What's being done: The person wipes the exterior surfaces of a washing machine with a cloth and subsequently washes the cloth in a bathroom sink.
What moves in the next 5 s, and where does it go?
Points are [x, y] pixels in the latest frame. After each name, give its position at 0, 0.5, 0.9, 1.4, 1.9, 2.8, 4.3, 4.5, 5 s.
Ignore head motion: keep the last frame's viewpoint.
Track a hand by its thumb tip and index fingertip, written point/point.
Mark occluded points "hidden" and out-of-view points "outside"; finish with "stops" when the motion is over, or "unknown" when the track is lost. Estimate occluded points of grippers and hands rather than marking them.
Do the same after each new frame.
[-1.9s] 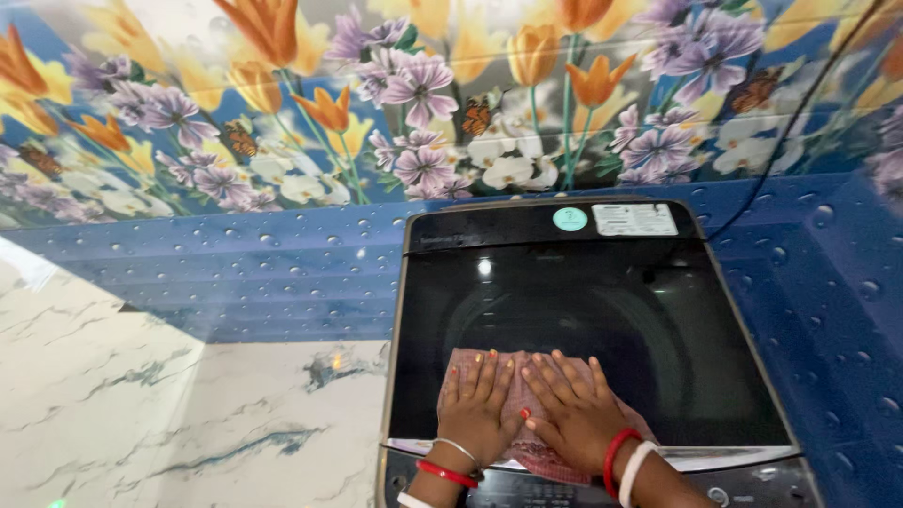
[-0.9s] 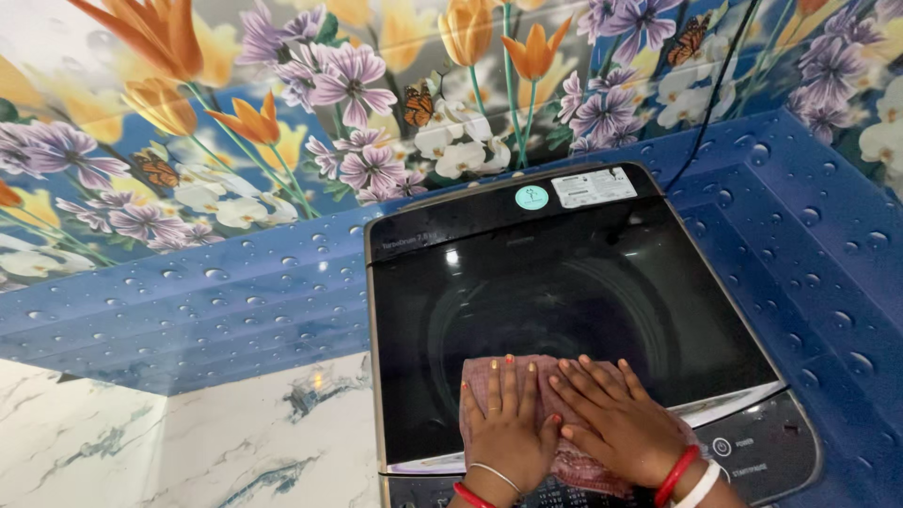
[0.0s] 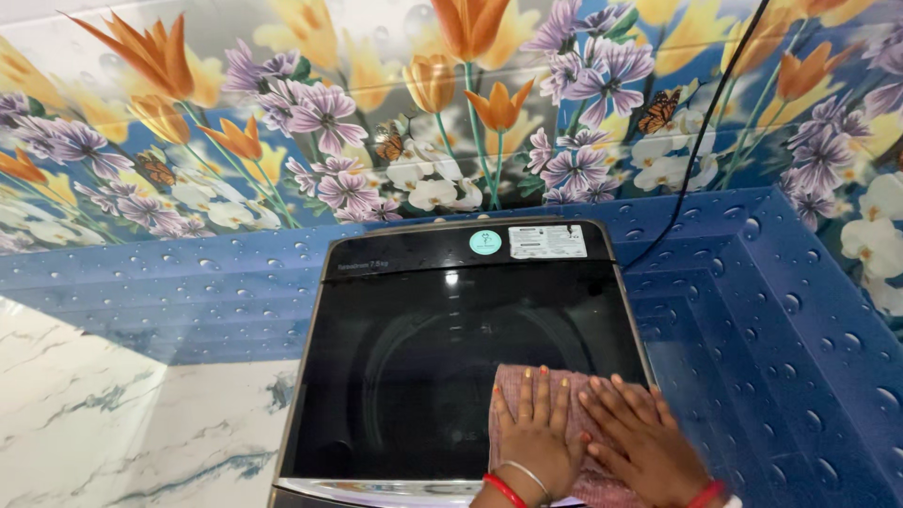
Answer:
pink cleaning cloth: [569, 432] [589, 387] [588, 373] [557, 293] [510, 355] [542, 335] [432, 309] [383, 310] [342, 384]
left hand: [583, 428]/[559, 373] [600, 384]/[575, 338] [601, 370]/[581, 328] [559, 282]/[541, 251] [502, 351]/[473, 317] [546, 332]/[531, 296] [429, 305]/[428, 273] [377, 302]/[372, 272] [339, 383]/[322, 348]
right hand: [592, 448]/[586, 394] [612, 391]/[606, 343] [612, 378]/[606, 335] [568, 291]/[562, 257] [513, 359]/[498, 320] [557, 339]/[551, 294] [444, 318]/[451, 280] [391, 311]/[395, 277] [336, 390]/[334, 352]

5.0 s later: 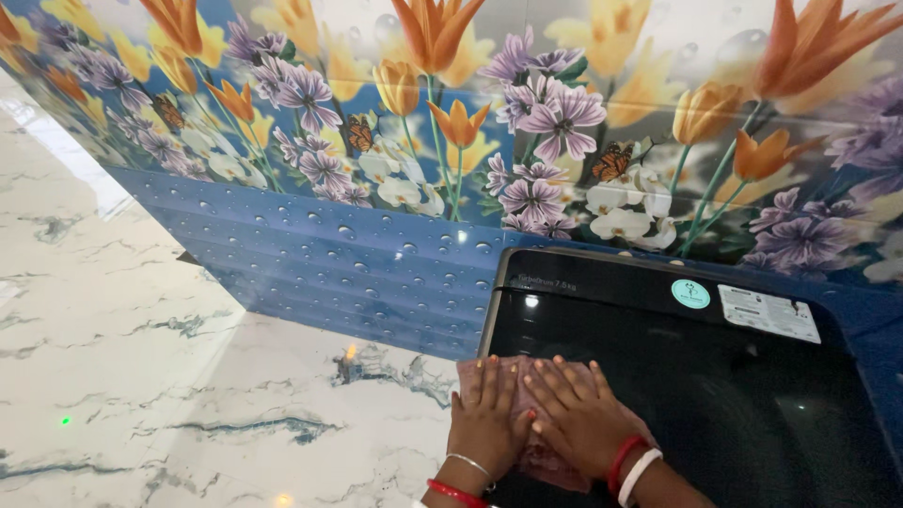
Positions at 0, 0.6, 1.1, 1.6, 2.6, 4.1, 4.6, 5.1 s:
pink cleaning cloth: [536, 418] [540, 474] outside outside [721, 476] outside outside [819, 393]
left hand: [530, 414]/[509, 367] [544, 469]/[524, 409] outside/[701, 450] outside/[675, 475] [736, 477]/[723, 421] outside/[799, 507] outside/[849, 458] [834, 393]/[822, 352]
right hand: [539, 425]/[531, 379] [546, 495]/[543, 435] outside/[725, 473] outside/[694, 478] [734, 495]/[746, 442] outside outside/[867, 471] [835, 401]/[834, 361]

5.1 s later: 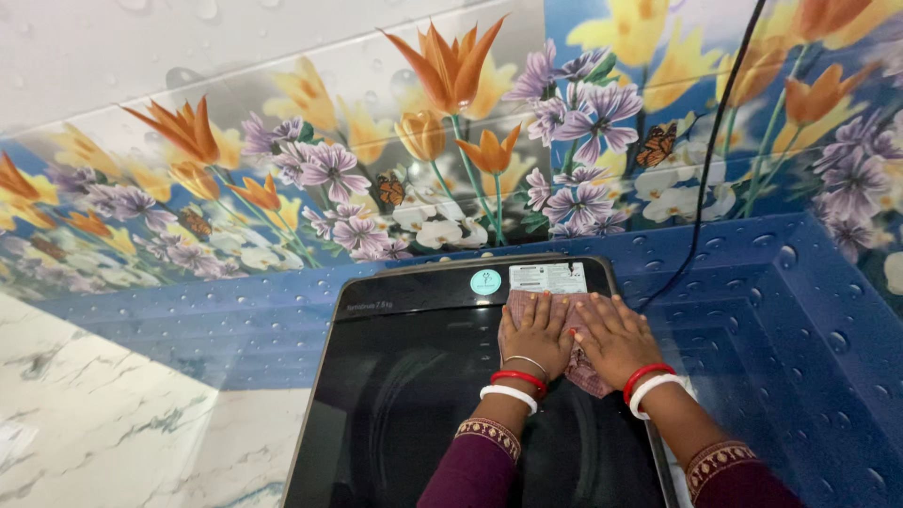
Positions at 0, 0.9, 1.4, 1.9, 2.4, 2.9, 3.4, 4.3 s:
pink cleaning cloth: [567, 336] [523, 479] [484, 394] [463, 342] [424, 471] [424, 444] [399, 358] [336, 456]
left hand: [570, 333]/[565, 301] outside/[518, 438] [489, 400]/[474, 352] [464, 342]/[453, 312] [437, 482]/[416, 426] [423, 450]/[421, 403] [400, 361]/[393, 323] [350, 469]/[340, 422]
right hand: [578, 339]/[580, 305] outside/[531, 456] [492, 412]/[488, 358] [468, 354]/[467, 316] [431, 496]/[423, 432] [434, 465]/[438, 409] [405, 370]/[409, 330] [331, 481]/[323, 430]

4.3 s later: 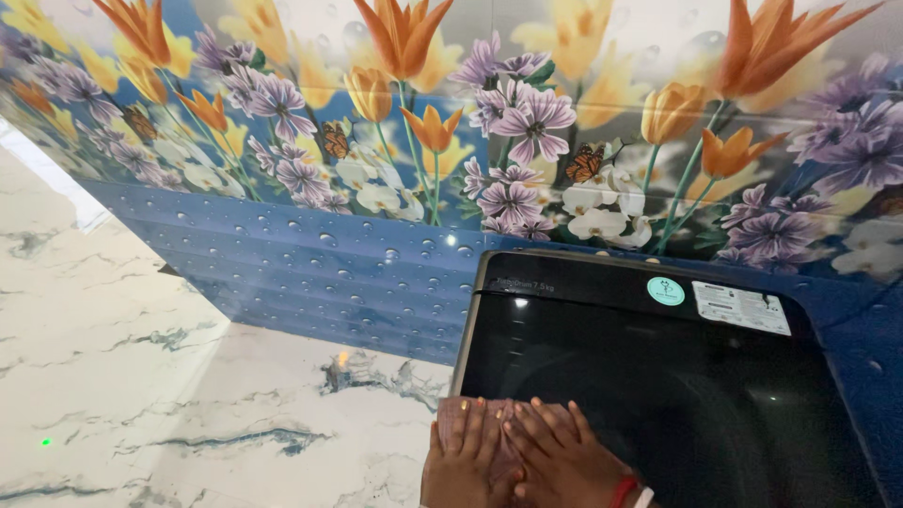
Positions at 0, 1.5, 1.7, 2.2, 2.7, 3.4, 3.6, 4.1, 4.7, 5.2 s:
pink cleaning cloth: [508, 452] outside outside outside outside outside outside outside outside outside
left hand: [516, 469]/[495, 408] outside outside outside outside outside outside outside outside outside
right hand: [514, 484]/[509, 421] outside outside outside outside outside outside outside outside outside

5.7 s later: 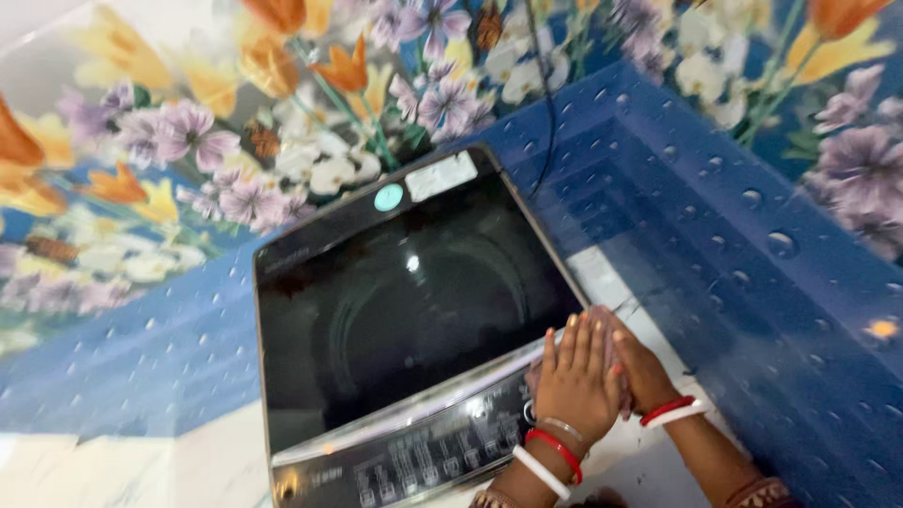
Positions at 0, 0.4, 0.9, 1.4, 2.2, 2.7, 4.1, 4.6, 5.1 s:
pink cleaning cloth: [590, 360] [602, 388] [588, 345] [559, 345] [509, 228] [489, 213] outside outside outside
left hand: [613, 369]/[595, 326] [647, 412]/[627, 363] [645, 355]/[630, 313] [581, 362]/[551, 312] [539, 203]/[521, 186] [499, 203]/[468, 191] outside outside outside
right hand: [612, 341]/[602, 312] [649, 380]/[632, 357] [629, 322]/[600, 324] [591, 336]/[585, 297] [538, 234]/[520, 234] [497, 201]/[489, 185] outside outside outside

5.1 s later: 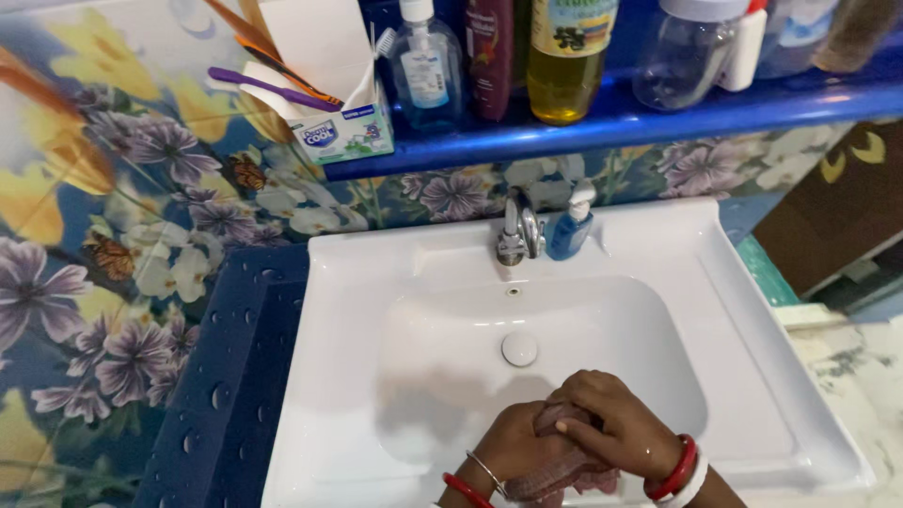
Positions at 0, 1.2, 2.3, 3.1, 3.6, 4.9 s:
pink cleaning cloth: [564, 454] [580, 334] [572, 328] [577, 336] [600, 348] [606, 333]
chrome tap handle: [535, 237] [579, 218] [578, 235] stops
left hand: [573, 443]/[569, 422] [557, 297]/[566, 310] [558, 323]/[584, 326] [555, 306]/[569, 317] [594, 321]/[606, 335] [604, 322]/[590, 314]
right hand: [562, 424]/[553, 407] [596, 243]/[589, 216] [573, 318]/[565, 315] [592, 329]/[590, 330] [603, 316]/[593, 317] [585, 324]/[585, 314]

